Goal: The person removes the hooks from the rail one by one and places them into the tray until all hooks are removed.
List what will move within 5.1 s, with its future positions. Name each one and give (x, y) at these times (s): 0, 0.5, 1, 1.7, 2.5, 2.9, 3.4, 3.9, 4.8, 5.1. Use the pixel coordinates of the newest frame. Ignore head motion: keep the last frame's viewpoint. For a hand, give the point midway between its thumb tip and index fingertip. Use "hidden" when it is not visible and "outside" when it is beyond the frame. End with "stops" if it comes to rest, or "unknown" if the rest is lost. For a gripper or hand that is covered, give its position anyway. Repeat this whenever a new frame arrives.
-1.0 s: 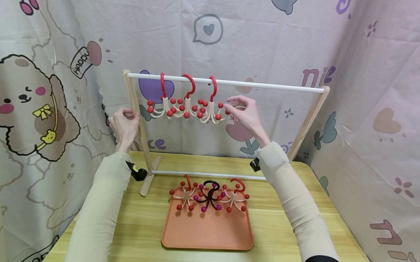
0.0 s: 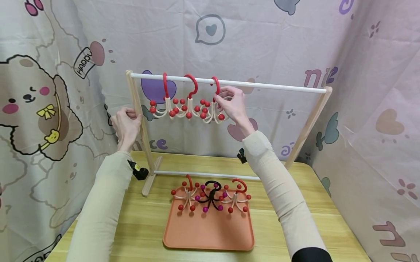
cream multi-prong hook with red top and balls: (213, 107) (213, 107) (217, 105) (220, 104) (226, 102) (227, 106) (228, 125) (221, 160) (188, 212) (184, 217)
right hand: (211, 93) (211, 93) (214, 91) (218, 90) (226, 86) (228, 92) (231, 113) (223, 151) (189, 207) (183, 214)

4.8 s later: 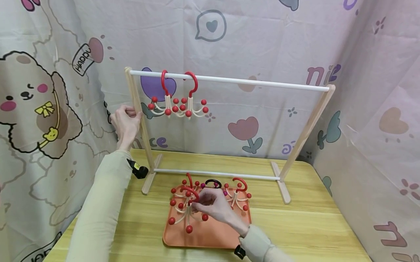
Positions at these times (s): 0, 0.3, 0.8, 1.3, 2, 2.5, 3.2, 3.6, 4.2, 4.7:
cream multi-prong hook with red top and balls: (188, 211) (184, 216) (183, 221) stops
right hand: (189, 207) (183, 213) (181, 218) (181, 220) (181, 219) (180, 217) (185, 198) (192, 172) (200, 122) (197, 95)

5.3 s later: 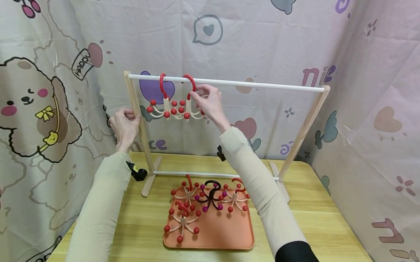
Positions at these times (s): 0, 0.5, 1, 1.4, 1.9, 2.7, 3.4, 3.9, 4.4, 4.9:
cream multi-prong hook with red top and balls: (188, 105) (190, 105) (194, 104) (196, 103) (203, 101) (208, 129) (209, 171) (210, 197) (211, 209) (209, 215)
right hand: (187, 90) (188, 89) (192, 88) (195, 86) (204, 85) (212, 119) (213, 164) (213, 193) (213, 206) (210, 213)

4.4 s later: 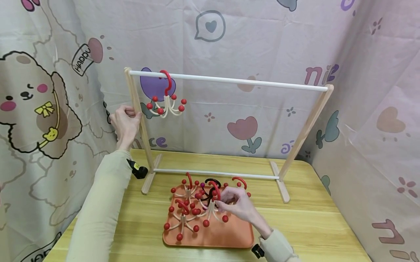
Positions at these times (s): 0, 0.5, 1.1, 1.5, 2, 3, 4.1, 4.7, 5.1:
cream multi-prong hook with red top and balls: (211, 207) (210, 214) (209, 217) stops
right hand: (213, 205) (211, 212) (209, 216) (209, 217) (208, 217) (208, 219) (209, 202) (213, 181) (213, 165)

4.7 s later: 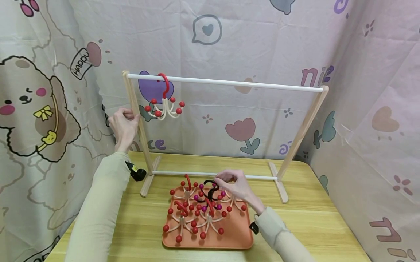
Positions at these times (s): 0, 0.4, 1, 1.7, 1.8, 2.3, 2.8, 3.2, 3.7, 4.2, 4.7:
right hand: (212, 182) (211, 166) (206, 145) (198, 124) (195, 121) (182, 107) (170, 96) (164, 92) (160, 89) (162, 89) (167, 89)

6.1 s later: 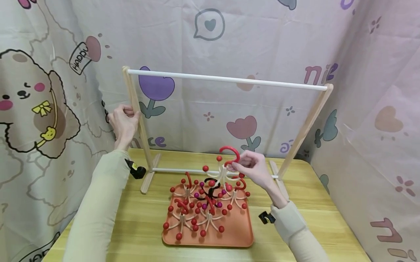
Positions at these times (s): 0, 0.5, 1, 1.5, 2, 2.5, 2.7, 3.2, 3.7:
cream multi-prong hook with red top and balls: (223, 172) (237, 199) (239, 207) (238, 210) (238, 214) (238, 216) stops
right hand: (230, 166) (244, 195) (244, 203) (241, 207) (239, 211) (240, 215) (241, 218) stops

